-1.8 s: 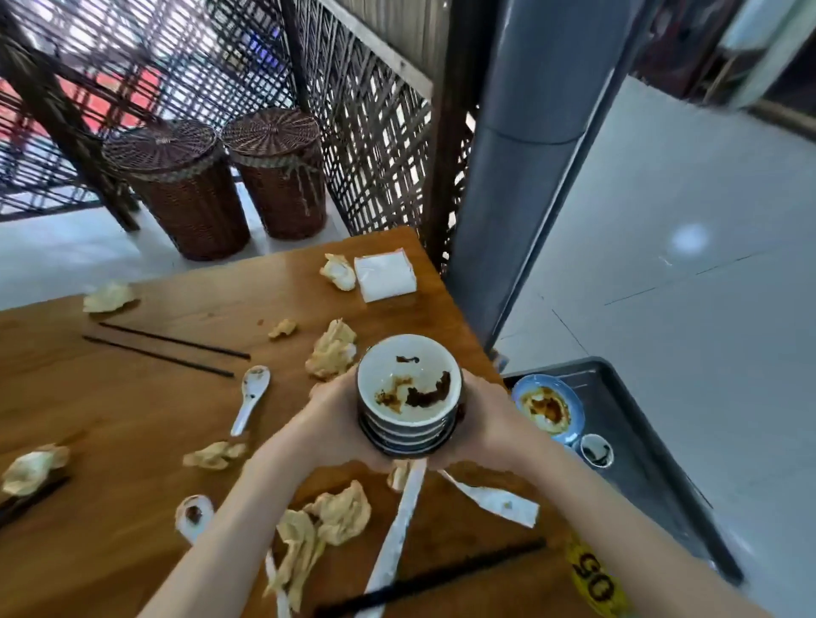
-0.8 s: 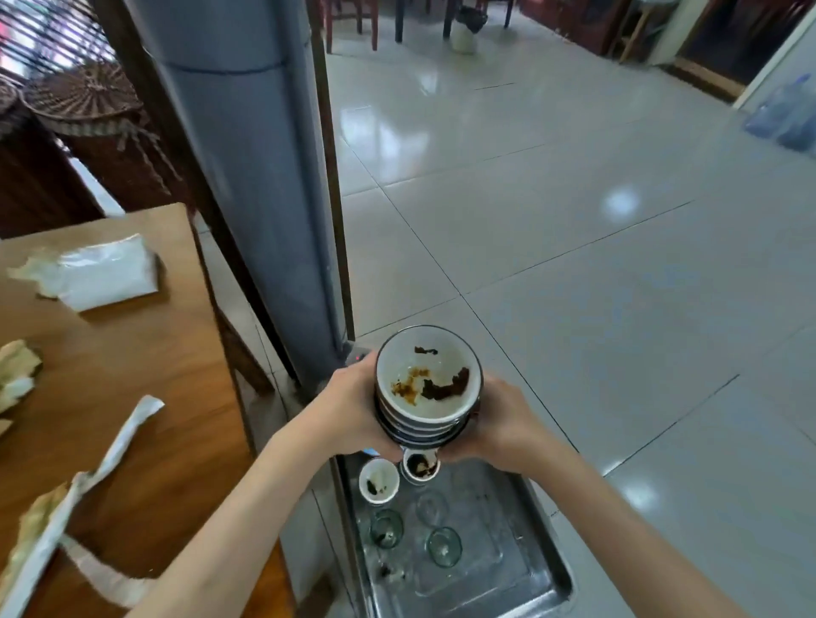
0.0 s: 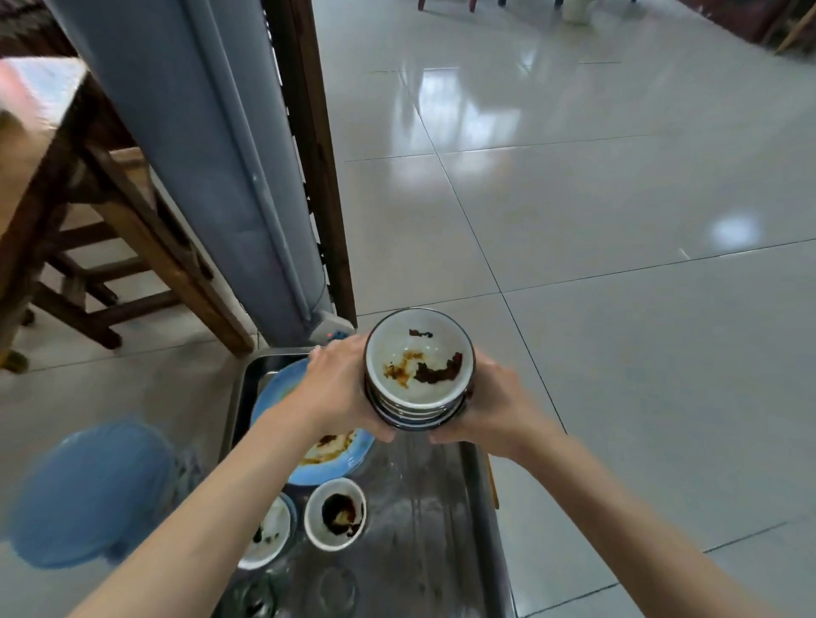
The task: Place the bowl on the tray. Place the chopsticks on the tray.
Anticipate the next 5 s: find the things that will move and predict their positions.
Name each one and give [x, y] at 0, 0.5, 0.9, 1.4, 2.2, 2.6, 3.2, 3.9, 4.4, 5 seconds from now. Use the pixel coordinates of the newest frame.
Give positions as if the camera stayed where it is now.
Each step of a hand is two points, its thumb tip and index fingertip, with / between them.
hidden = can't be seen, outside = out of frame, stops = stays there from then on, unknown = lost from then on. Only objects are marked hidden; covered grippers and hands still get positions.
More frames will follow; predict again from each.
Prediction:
stack of dirty white bowls: [420, 366] [416, 370] [419, 380] stops
left hand: [397, 433]/[395, 348] [400, 420]/[386, 332] [405, 430]/[395, 343] [405, 426]/[393, 350] [391, 428]/[374, 335] [366, 474]/[329, 327] unknown
right hand: [429, 438]/[433, 358] [424, 426]/[430, 356] [425, 430]/[433, 357] [427, 431]/[435, 354] [428, 439]/[452, 349] [397, 496]/[447, 343] unknown

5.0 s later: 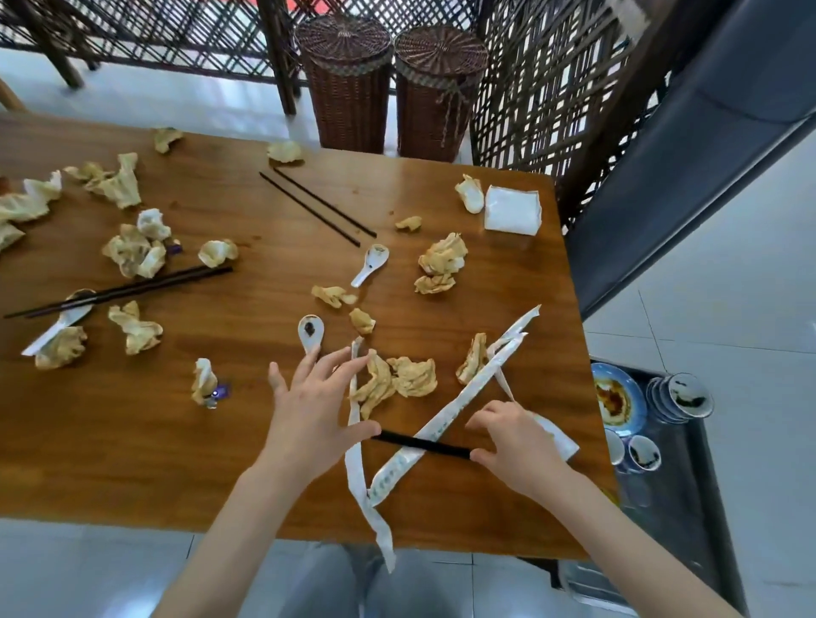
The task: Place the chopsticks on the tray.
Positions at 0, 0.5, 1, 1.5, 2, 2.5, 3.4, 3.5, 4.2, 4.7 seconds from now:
pair of black chopsticks: [440, 447] [450, 452] [454, 415] [386, 284] [327, 248] [319, 219] [323, 196] [323, 196] [318, 208] [325, 209]
pair of black chopsticks: [121, 292] [121, 292] [121, 292] [121, 292] [121, 292] [126, 298] [122, 256] [128, 256] [153, 259] [175, 263]
left hand: [383, 418]/[370, 346] [369, 400]/[360, 355] [328, 369]/[309, 323] [248, 286]/[229, 246] [177, 272]/[172, 241] [183, 277]/[175, 268] [140, 278]/[165, 254] [147, 278]/[169, 253] [163, 291]/[189, 264] [171, 306]/[191, 277]
right hand: [461, 445]/[458, 419] [462, 451]/[464, 445] [454, 418]/[447, 395] [383, 284]/[374, 281] [320, 246]/[315, 248] [312, 218]/[312, 214] [317, 193]/[318, 195] [318, 193]/[316, 196] [310, 194]/[323, 194] [323, 193]/[320, 192]

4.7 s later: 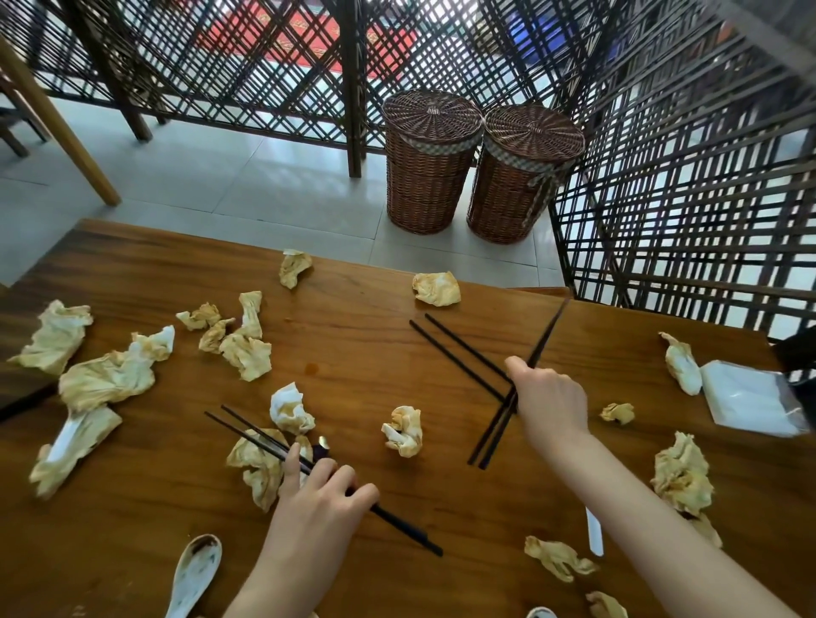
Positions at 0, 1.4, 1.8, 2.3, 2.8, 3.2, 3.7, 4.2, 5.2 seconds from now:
pair of black chopsticks: [514, 392] [474, 364] [474, 379] [441, 492] [381, 559] [366, 551] [192, 559] [154, 551] [153, 539]
pair of black chopsticks: [472, 361] [469, 362] [468, 373] [443, 477] [390, 533] [381, 527] [232, 539] [197, 532] [199, 519]
pair of black chopsticks: [324, 482] [315, 485] [308, 490] [243, 513] [222, 575] [199, 563] [111, 611] [117, 555] [112, 540]
pair of black chopsticks: [28, 403] [28, 403] [28, 403] [28, 403] [28, 403] [28, 403] [28, 403] outside [51, 452]
left hand: [329, 575]/[365, 535] [322, 577]/[350, 535] [306, 575]/[333, 545] [284, 562]/[322, 536] [308, 577]/[339, 555] [168, 536]/[201, 515] [58, 529]/[106, 516] outside outside
right hand: [523, 380]/[514, 375] [478, 370]/[485, 375] [486, 388]/[482, 379] [414, 484]/[411, 501] [356, 549]/[358, 584] [341, 548]/[345, 583] [154, 552]/[163, 578] [112, 550]/[134, 579] [121, 536]/[140, 571]

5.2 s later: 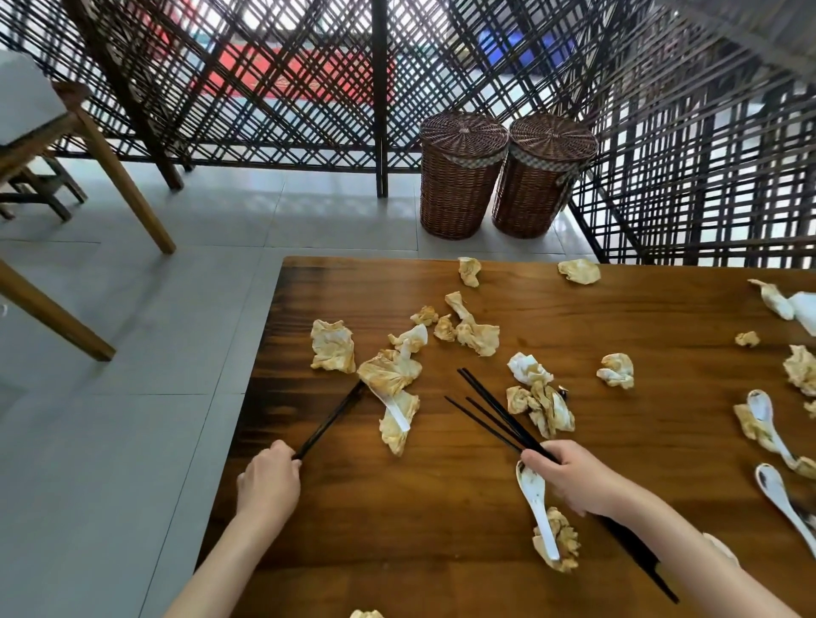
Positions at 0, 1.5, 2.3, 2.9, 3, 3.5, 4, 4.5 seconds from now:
pair of black chopsticks: [538, 450] [678, 456] [679, 504] [781, 509] outside outside outside outside
pair of black chopsticks: [532, 445] [647, 441] [645, 488] [733, 492] [774, 493] outside outside outside
pair of black chopsticks: [525, 450] [637, 446] [646, 491] [734, 495] [775, 496] outside outside outside
pair of black chopsticks: [303, 451] [408, 506] [585, 530] [646, 504] [682, 504] outside outside outside
left hand: [298, 451]/[293, 447] [416, 539]/[436, 514] [576, 532]/[600, 535] [599, 482]/[595, 492] [625, 483]/[636, 495] [797, 486]/[813, 493] outside/[810, 416] outside
right hand: [518, 451]/[531, 474] [619, 440]/[635, 467] [623, 491]/[633, 511] [708, 494]/[715, 513] [744, 492]/[754, 515] outside outside outside

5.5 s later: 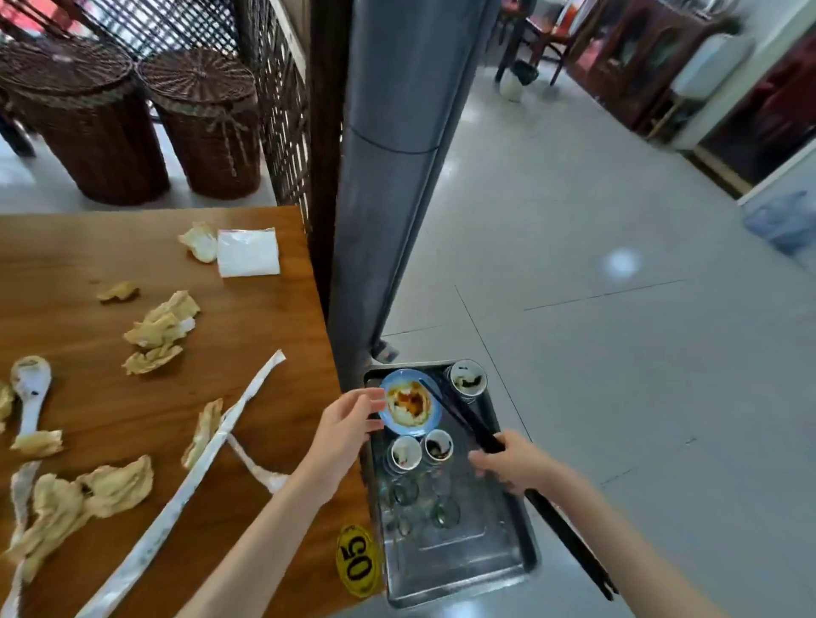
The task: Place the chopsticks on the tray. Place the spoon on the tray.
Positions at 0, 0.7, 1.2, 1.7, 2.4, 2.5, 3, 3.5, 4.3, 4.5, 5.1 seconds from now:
pair of black chopsticks: [500, 456] [507, 461] [492, 472] [499, 490] [499, 490] [499, 490] hidden hidden hidden hidden hidden
pair of black chopsticks: [500, 456] [503, 463] [488, 475] [490, 488] hidden hidden hidden hidden hidden hidden hidden
pair of black chopsticks: [500, 456] [503, 463] [488, 475] [490, 488] hidden hidden hidden hidden hidden hidden hidden
pair of black chopsticks: [500, 456] [503, 463] [488, 475] [490, 488] hidden hidden hidden hidden hidden hidden hidden
left hand: [369, 392]/[390, 393] [427, 476]/[442, 468] [413, 490]/[429, 482] [418, 483]/[431, 474] [398, 472]/[391, 452] [360, 482]/[344, 457] outside outside outside outside outside
right hand: [466, 455]/[482, 468] [496, 467]/[497, 468] [482, 473]/[489, 469] [479, 471]/[492, 459] [464, 440]/[462, 378] [448, 445]/[442, 370] [239, 539]/[261, 416] outside/[7, 432] outside outside outside

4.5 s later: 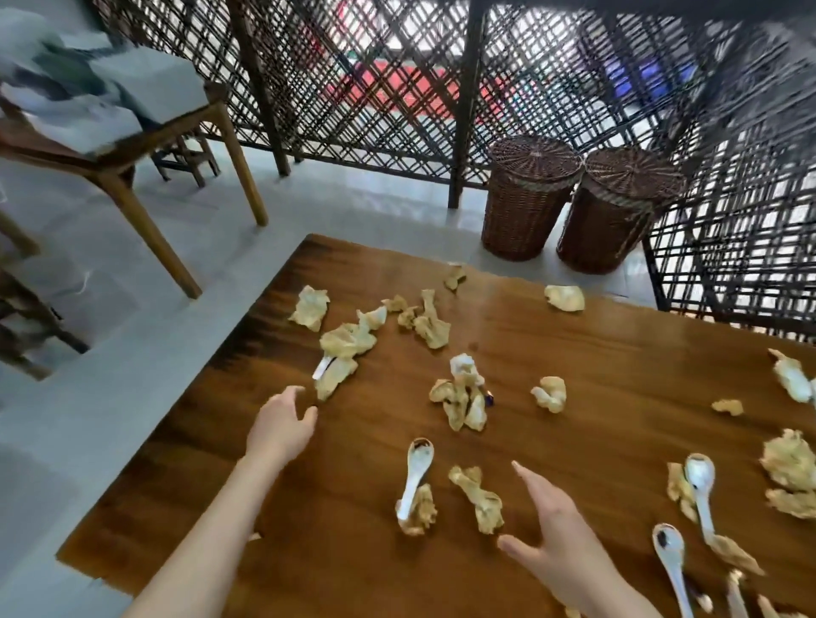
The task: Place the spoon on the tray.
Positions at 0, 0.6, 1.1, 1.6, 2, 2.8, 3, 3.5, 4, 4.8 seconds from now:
white ceramic spoon: [321, 367] [325, 359] [346, 411] [405, 459] [404, 459] [499, 455] [528, 460] [558, 471] [567, 475] [568, 487]
white ceramic spoon: [416, 474] [416, 474] [416, 474] [416, 474] [413, 454] [508, 450] [536, 454] [567, 465] [577, 469] [577, 480]
white ceramic spoon: [673, 563] [673, 563] [673, 563] [673, 563] [665, 571] [692, 529] [704, 501] [682, 487] [670, 486] [663, 473]
white ceramic spoon: [701, 491] [701, 491] [701, 491] [701, 491] [701, 491] [701, 491] [701, 491] [701, 491] [676, 477] [671, 470]
left hand: [315, 403]/[303, 384] [328, 363]/[315, 356] [336, 433]/[339, 444] [393, 482]/[389, 478] [396, 496]/[376, 494] [495, 473]/[500, 499] [522, 477]/[525, 504] [557, 492]/[566, 521] [567, 494]/[577, 523] [568, 504]/[578, 536]
right hand: [490, 530]/[512, 447] [457, 500]/[501, 440] [513, 511]/[548, 453] [636, 570]/[653, 511] [674, 563]/[677, 545] [700, 521]/[705, 535] [705, 493]/[715, 500] [687, 480]/[693, 488] [692, 479]/[680, 453] [696, 465]/[685, 468]

